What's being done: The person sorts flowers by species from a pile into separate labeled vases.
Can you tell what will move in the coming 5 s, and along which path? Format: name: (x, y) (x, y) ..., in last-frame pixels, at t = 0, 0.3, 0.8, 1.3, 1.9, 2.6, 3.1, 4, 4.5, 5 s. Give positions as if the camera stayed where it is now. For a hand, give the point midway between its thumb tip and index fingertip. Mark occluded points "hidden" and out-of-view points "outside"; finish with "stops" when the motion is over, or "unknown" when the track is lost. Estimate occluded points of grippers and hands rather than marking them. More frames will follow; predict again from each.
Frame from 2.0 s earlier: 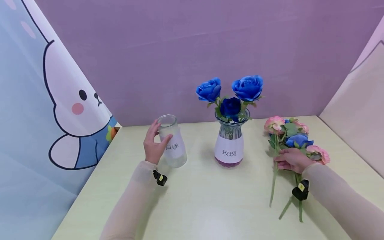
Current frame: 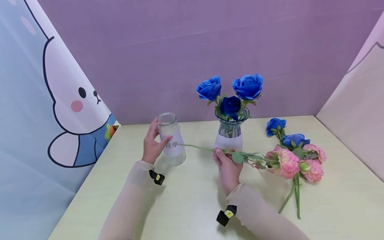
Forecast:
pink flower stem with bud: (269, 161) (264, 160) (268, 139) (246, 95) (208, 69) (184, 81) (170, 100) (177, 97) stops
right hand: (221, 149) (216, 143) (212, 125) (199, 107) (182, 101) (171, 113) (166, 122) (226, 161) (290, 175) (303, 181)

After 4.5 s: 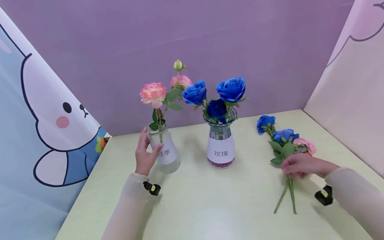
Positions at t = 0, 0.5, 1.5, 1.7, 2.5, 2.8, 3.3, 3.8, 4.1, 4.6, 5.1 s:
blue rose: (285, 139) (285, 139) (286, 129) (286, 128) (326, 111) (342, 103) (355, 109) (326, 56) (282, 43) (247, 48) (246, 49)
left hand: (155, 138) (155, 137) (155, 137) (155, 137) (163, 138) (199, 132) (213, 124) (215, 125) stops
right hand: (283, 171) (296, 176) (289, 173) (286, 170) (278, 138) (280, 122) (284, 106) (256, 94) (240, 99) (232, 104) (234, 101)

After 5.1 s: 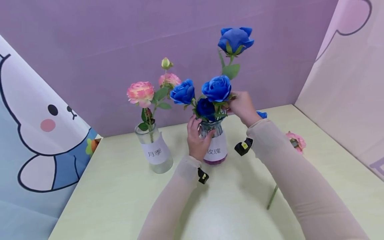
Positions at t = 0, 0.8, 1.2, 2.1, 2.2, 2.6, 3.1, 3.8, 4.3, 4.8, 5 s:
blue rose: (235, 45) (244, 67) (242, 75) (232, 84) (233, 86) (235, 83) stops
blue rose: (262, 115) (262, 115) (262, 115) (262, 115) (262, 115) (262, 115) (262, 115) (262, 115) (262, 115) (253, 122) (250, 122)
pink flower stem with two blooms: (296, 143) (296, 143) (296, 143) (296, 143) (296, 143) (296, 143) (296, 143) (296, 143) (289, 150) (281, 143) (278, 140)
left hand: (207, 125) (207, 125) (207, 125) (207, 126) (207, 125) (192, 128) (138, 132) (143, 136) (145, 137) stops
right hand: (223, 99) (227, 102) (225, 104) (223, 100) (223, 103) (235, 114) (291, 151) (283, 174) (279, 173) (281, 169) (280, 167)

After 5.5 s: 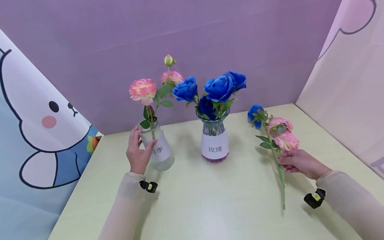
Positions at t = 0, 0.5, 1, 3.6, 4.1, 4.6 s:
blue rose: (257, 117) (248, 119) (249, 121) (256, 126) stops
pink flower stem with two blooms: (281, 138) (278, 142) (276, 147) (283, 144) (276, 145) (276, 145)
right hand: (277, 164) (277, 165) (279, 170) (288, 160) (276, 145) (269, 144)

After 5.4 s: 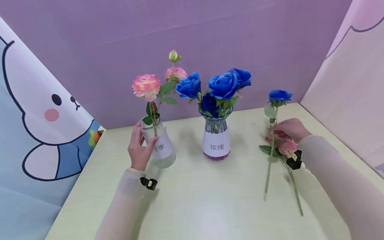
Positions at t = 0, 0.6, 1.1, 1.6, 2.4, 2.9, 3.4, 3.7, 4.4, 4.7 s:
blue rose: (279, 101) (324, 126) (326, 141) (347, 143) (373, 120) (377, 55) (337, 21) (316, 27) (259, 53) (250, 57)
left hand: (150, 132) (150, 132) (150, 132) (174, 131) (211, 119) stops
right hand: (270, 131) (273, 133) (275, 135) (294, 127) (326, 99) (298, 67) (266, 59) (257, 66) (230, 96) (229, 102)

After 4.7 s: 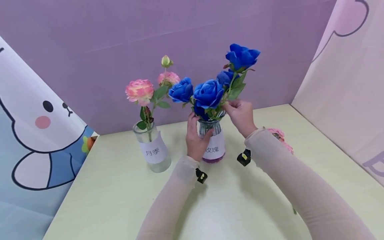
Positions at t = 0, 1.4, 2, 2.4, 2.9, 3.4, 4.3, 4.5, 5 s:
blue rose: (241, 61) (228, 74) stops
pink flower stem with two blooms: (280, 140) (280, 140) (280, 140) (280, 140) (280, 140) (271, 148) (265, 150) (256, 155) (236, 158)
left hand: (206, 123) (206, 122) (190, 124) (149, 133) (131, 138) (141, 135) (145, 135) stops
right hand: (222, 106) (218, 109) (239, 115) (275, 142) (297, 166) (278, 169) (244, 158) (230, 159) (209, 154)

